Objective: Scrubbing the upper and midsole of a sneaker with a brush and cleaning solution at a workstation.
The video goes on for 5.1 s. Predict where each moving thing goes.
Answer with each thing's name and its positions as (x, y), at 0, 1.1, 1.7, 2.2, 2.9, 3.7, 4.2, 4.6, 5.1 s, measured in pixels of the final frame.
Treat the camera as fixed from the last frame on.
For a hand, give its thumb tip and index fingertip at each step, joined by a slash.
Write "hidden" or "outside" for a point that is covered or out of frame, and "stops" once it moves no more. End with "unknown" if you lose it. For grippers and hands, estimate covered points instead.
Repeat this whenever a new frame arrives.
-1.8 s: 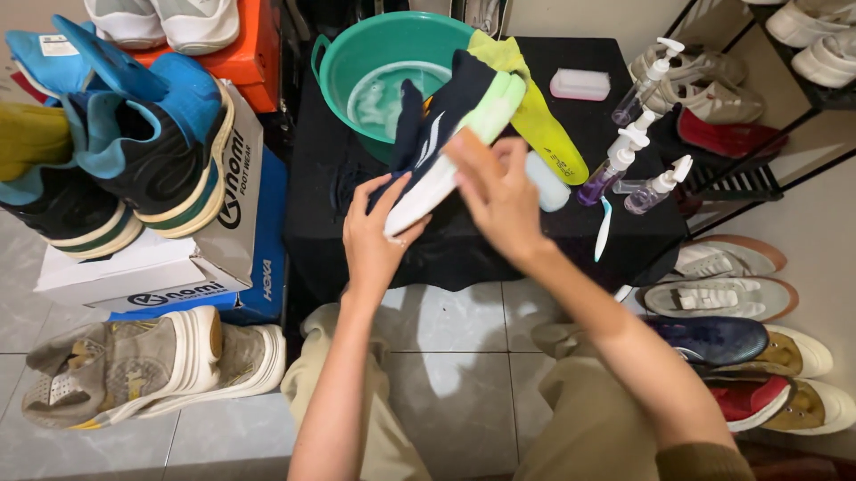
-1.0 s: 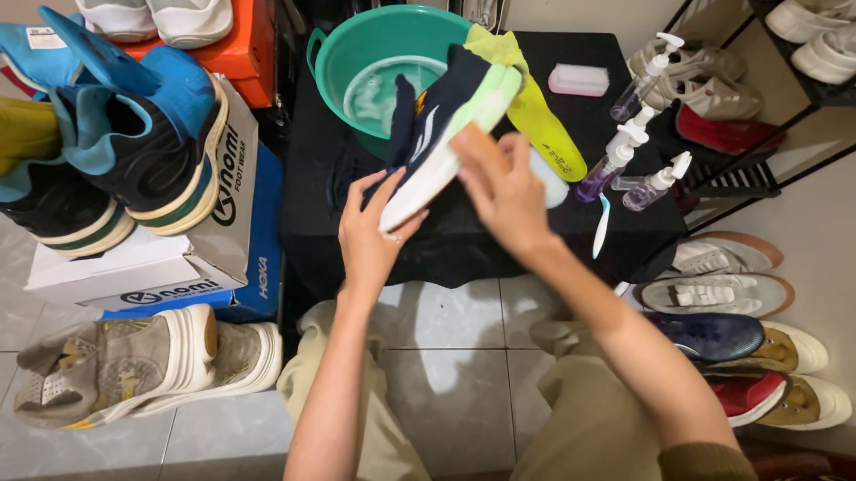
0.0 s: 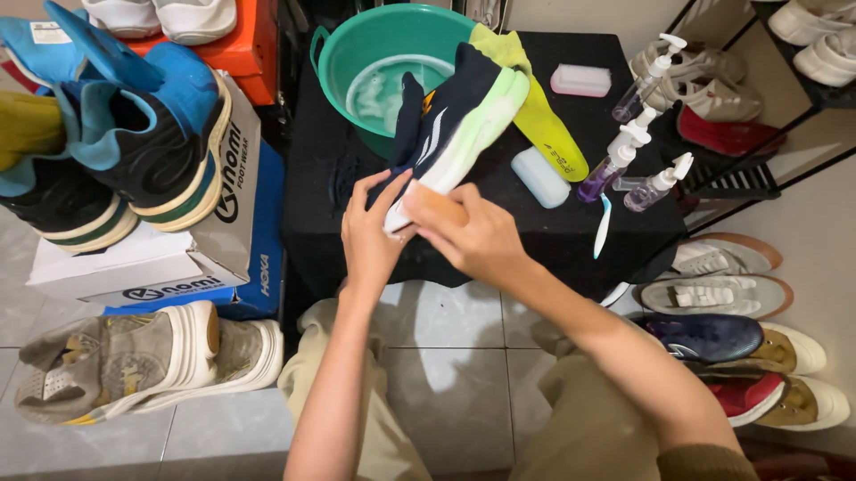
wooden scrub brush: (436, 206) (516, 104) (478, 165) (501, 105) (517, 88) (523, 83) (458, 188) (532, 90) (471, 184)
left hand: (420, 225)/(409, 175) (421, 214)/(410, 175) (431, 214)/(408, 171) (432, 214)/(410, 171) (427, 213)/(414, 174) (436, 214)/(414, 172) (435, 216)/(413, 175) (431, 215)/(420, 178) (438, 216)/(418, 176)
right hand: (421, 230)/(418, 215) (506, 123)/(514, 90) (466, 188)/(472, 158) (490, 126)/(492, 94) (506, 105)/(513, 69) (512, 100)/(521, 66) (445, 214)/(442, 184) (522, 108)/(528, 75) (458, 209)/(455, 179)

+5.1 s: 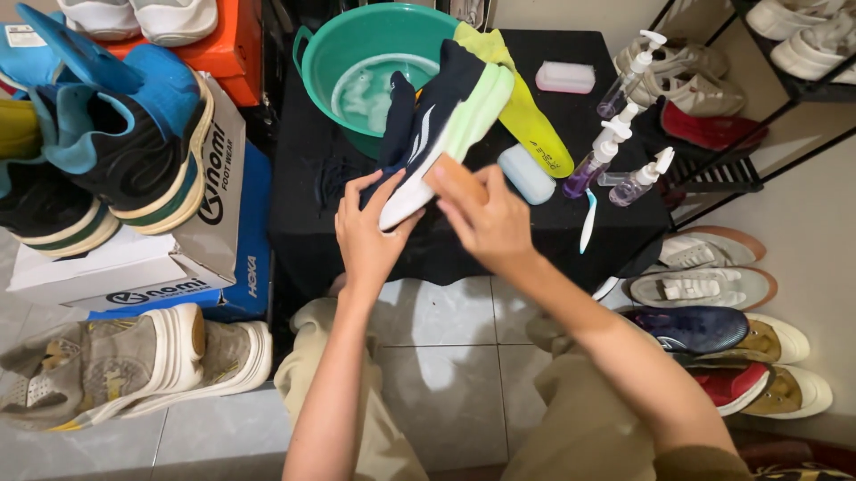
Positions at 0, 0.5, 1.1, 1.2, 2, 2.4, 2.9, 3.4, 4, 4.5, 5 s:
wooden scrub brush: (455, 180) (476, 122) (488, 101) (484, 101) (492, 93) (426, 197) (490, 101) (424, 186) (451, 167) (521, 88) (483, 156)
right hand: (442, 206)/(439, 175) (464, 142)/(464, 110) (476, 119)/(482, 81) (472, 121)/(477, 83) (483, 109)/(485, 81) (409, 220)/(424, 195) (481, 122)/(487, 84) (412, 210)/(419, 185) (438, 193)/(448, 154) (512, 103)/(522, 69) (470, 176)/(482, 141)

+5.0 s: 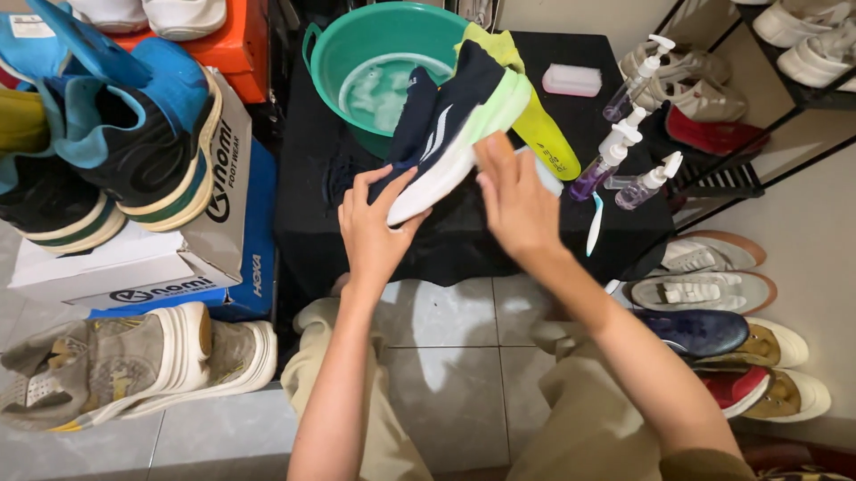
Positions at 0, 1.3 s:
wooden scrub brush: (495, 158) (549, 89)
right hand: (482, 177)/(494, 142) (535, 95)/(549, 65)

